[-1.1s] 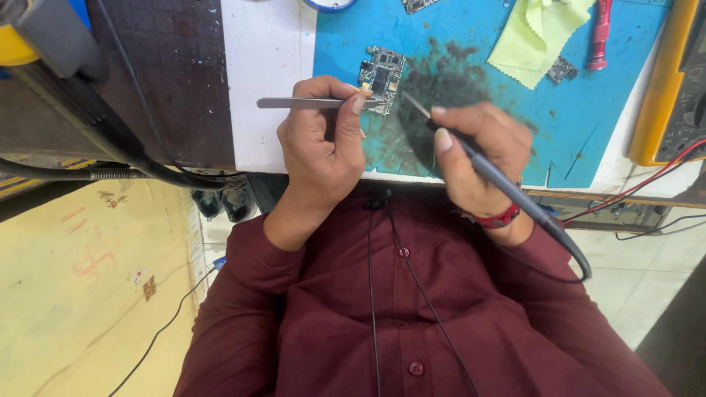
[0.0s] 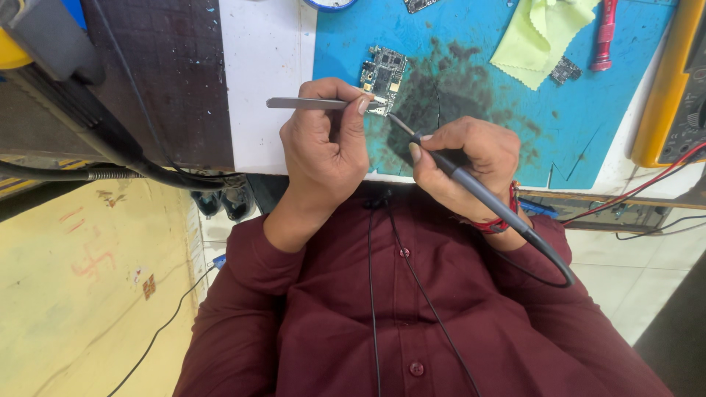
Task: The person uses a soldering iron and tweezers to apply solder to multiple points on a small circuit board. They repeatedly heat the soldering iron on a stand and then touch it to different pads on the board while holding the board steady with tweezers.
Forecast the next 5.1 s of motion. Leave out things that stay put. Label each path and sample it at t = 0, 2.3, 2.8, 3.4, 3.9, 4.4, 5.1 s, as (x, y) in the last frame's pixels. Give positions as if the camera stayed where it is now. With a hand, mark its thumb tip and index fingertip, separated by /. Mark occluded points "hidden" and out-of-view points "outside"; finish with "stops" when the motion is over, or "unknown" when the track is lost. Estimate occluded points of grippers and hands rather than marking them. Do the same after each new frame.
metal tweezers: (325, 104) (347, 123) (309, 130) (344, 78) (352, 81) (357, 88) (357, 87)
grey soldering iron: (472, 185) hidden hidden (561, 76) (496, 178) stops
small green circuit board: (383, 79) (397, 83) (397, 83) (403, 85) stops
left hand: (364, 97)/(351, 92) (380, 125)/(378, 113) (355, 119)/(343, 100) (387, 77)/(377, 72) (393, 82)/(382, 78) (397, 89)/(387, 86) (397, 90)/(387, 87)

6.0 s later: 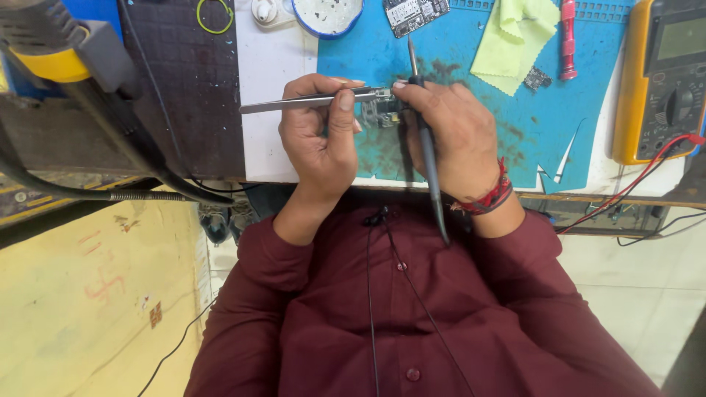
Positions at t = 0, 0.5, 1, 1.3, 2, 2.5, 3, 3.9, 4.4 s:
metal tweezers: (311, 101) (327, 99) (338, 99) (342, 99) (344, 98) (345, 96) (345, 95) (344, 95) (346, 110)
grey soldering iron: (426, 138) (465, 145) (471, 184) (476, 183) (476, 181) (476, 180) (475, 179) (476, 179) (447, 174)
small green circuit board: (382, 109) (389, 107) (394, 107) stops
left hand: (346, 95)/(335, 85) (364, 96)/(355, 84) (371, 96)/(362, 90) (374, 98)/(365, 91) (377, 98)/(368, 95) (377, 97)/(368, 94) (377, 95)/(368, 93) (376, 95)/(367, 91) (374, 110)/(370, 102)
right hand: (410, 115)/(400, 85) (436, 121)/(466, 80) (430, 147)/(442, 142) (432, 146)/(446, 146) (432, 143)/(444, 142) (431, 142)/(442, 139) (431, 139)/(442, 138) (431, 138)/(440, 136) (417, 135)/(418, 124)

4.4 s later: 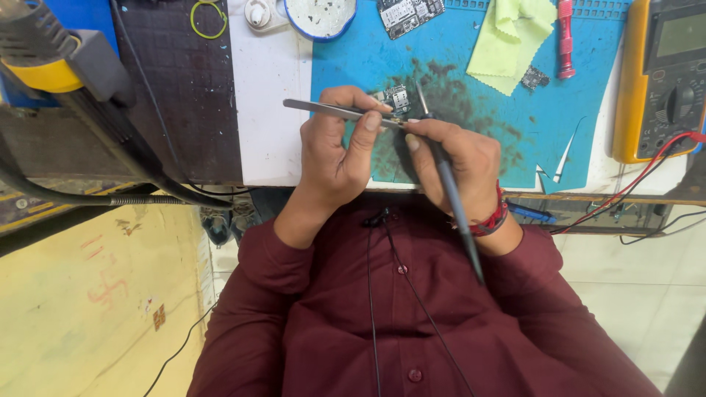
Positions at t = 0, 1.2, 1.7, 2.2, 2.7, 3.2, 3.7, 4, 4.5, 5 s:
metal tweezers: (342, 112) (333, 105) stops
grey soldering iron: (445, 174) (469, 174) (465, 175) (466, 175) (465, 174) (465, 174) (447, 162) (426, 146) (456, 157) (462, 172)
small green circuit board: (392, 105) (382, 118) (383, 119) (383, 119) (383, 120) (382, 121) (386, 120) (385, 110) (391, 115) (391, 117)
left hand: (370, 112)/(367, 104) (368, 99)/(358, 94) stops
right hand: (415, 136)/(415, 125) (426, 137)/(436, 132) (420, 138)/(430, 133) (421, 136)/(430, 132) (420, 136)/(428, 131) (420, 137)/(428, 133) (406, 134)/(421, 104) (391, 137)/(408, 91) (431, 129)/(453, 96) (422, 138)/(436, 133)

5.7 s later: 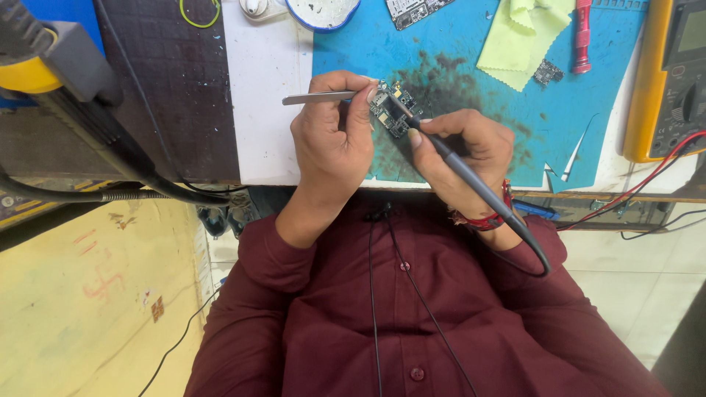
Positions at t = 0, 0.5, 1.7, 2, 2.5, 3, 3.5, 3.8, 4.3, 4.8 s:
metal tweezers: (331, 96) (328, 95) (327, 94) (326, 100) (322, 110) (316, 106) (332, 109) (326, 101) stops
grey soldering iron: (459, 167) (462, 163) (434, 139) (442, 136) (440, 135) (479, 132) (505, 139) (501, 139) (494, 149) (492, 153)
small green circuit board: (394, 109) (393, 109) (393, 107) (392, 109) (398, 104) (406, 101) stops
left hand: (371, 88)/(360, 83) (368, 86)/(358, 83) (366, 87)/(355, 78) (363, 91)/(354, 85) (360, 103)/(349, 95) (356, 100)/(345, 95) (367, 104)/(357, 99) (363, 95)/(352, 90) stops
right hand: (419, 132)/(429, 125) (421, 127)/(432, 122) (395, 131)/(419, 81) (438, 123)/(412, 85) (408, 121)/(419, 73) (450, 96)/(468, 72) (460, 114)/(461, 109) (454, 118)/(456, 117) (445, 129)/(449, 127) (438, 131)/(443, 129)

